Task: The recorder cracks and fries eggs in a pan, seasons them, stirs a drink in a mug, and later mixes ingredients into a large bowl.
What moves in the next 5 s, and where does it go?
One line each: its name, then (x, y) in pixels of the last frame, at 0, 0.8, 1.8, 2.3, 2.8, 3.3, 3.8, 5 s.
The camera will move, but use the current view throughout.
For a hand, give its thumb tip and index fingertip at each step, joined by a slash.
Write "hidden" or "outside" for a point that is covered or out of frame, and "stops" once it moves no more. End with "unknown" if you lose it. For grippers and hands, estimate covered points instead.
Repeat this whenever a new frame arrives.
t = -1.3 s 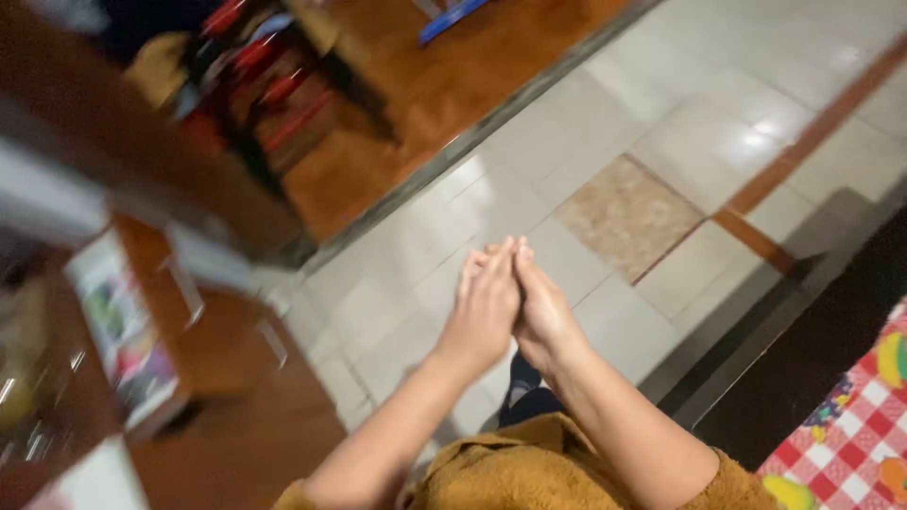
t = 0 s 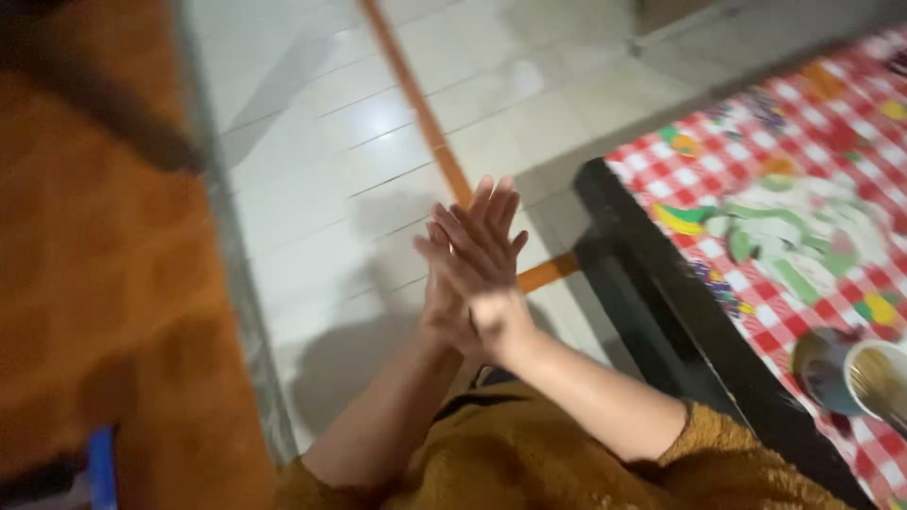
white mug with handle: (876, 378) (876, 389) (695, 48) outside outside outside outside outside
small metal whisk: (890, 412) (890, 412) (770, 48) outside outside outside outside outside
left hand: (452, 236)/(477, 208) (783, 177)/(796, 190) outside/(703, 19) outside outside outside outside outside
right hand: (435, 278)/(428, 230) (898, 394)/(853, 388) (754, 29)/(776, 27) outside outside outside outside outside

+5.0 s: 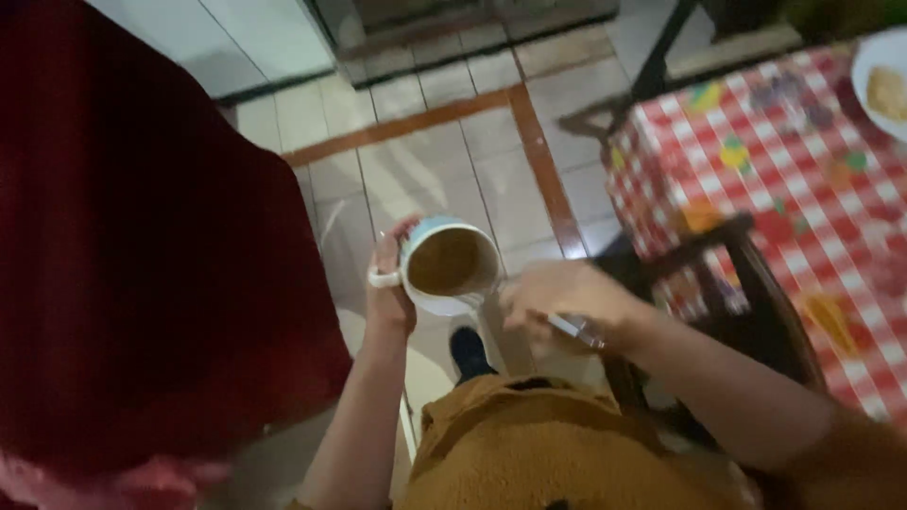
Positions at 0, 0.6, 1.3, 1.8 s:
white mug with handle: (449, 265) (411, 101) outside outside
small metal whisk: (539, 312) (441, 37) outside outside
left hand: (390, 235)/(416, 224) (360, 65)/(385, 70) outside outside
right hand: (505, 326)/(523, 320) (422, 34)/(434, 67) outside outside

